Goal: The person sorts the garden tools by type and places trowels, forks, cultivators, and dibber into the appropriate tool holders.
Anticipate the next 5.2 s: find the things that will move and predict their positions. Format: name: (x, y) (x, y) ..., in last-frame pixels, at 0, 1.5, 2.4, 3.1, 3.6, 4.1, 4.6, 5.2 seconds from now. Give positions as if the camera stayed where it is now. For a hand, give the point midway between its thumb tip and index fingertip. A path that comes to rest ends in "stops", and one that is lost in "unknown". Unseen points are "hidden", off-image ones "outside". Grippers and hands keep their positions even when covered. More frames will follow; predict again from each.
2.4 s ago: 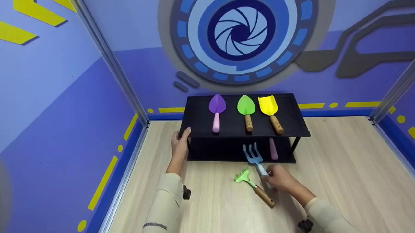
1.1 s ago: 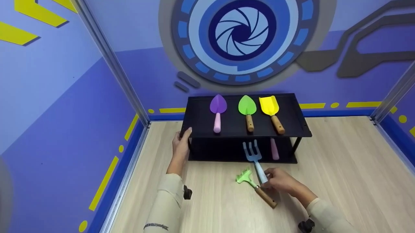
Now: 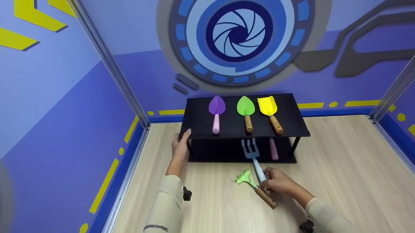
light blue garden fork: (255, 160) (253, 157) (252, 155) (252, 154) (252, 153) (252, 152) stops
right hand: (263, 182) (261, 180) (261, 180) (261, 178) (260, 177) stops

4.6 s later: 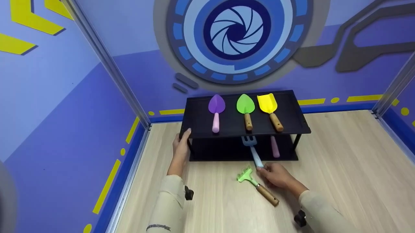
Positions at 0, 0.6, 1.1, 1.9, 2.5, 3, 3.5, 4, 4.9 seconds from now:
right hand: (262, 174) (262, 172) (261, 171) (261, 171) (261, 171) (262, 171) (263, 173) (262, 183) (265, 195)

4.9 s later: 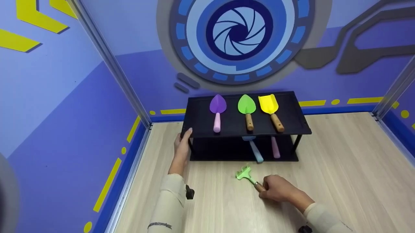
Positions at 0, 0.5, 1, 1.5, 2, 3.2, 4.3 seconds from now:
green hand rake with wooden handle: (256, 184) (252, 179) (247, 174) (244, 170) (244, 168) (244, 167) (243, 165)
right hand: (265, 195) (260, 190) (254, 184) (252, 180) (252, 178) (251, 177) (249, 174)

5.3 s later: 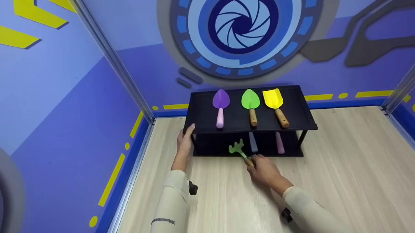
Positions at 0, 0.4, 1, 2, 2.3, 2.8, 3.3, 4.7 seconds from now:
green hand rake with wooden handle: (246, 159) (243, 158) (239, 156) (236, 152) (235, 151) (230, 149) (227, 146) (224, 142)
right hand: (251, 166) (248, 166) (243, 167) (240, 164) (239, 164) (234, 162) (229, 160) (225, 157)

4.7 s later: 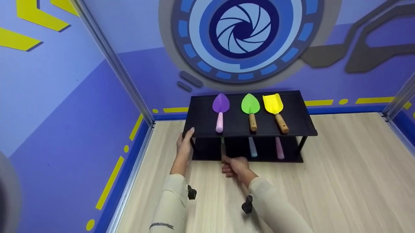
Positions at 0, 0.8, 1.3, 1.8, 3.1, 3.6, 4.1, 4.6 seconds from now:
left hand: (193, 131) (194, 131) (192, 131) (189, 133) (192, 131) (194, 130) (190, 132) (191, 141)
right hand: (225, 162) (225, 166) (226, 164) (225, 162) (227, 162) (229, 161) (231, 163) (259, 170)

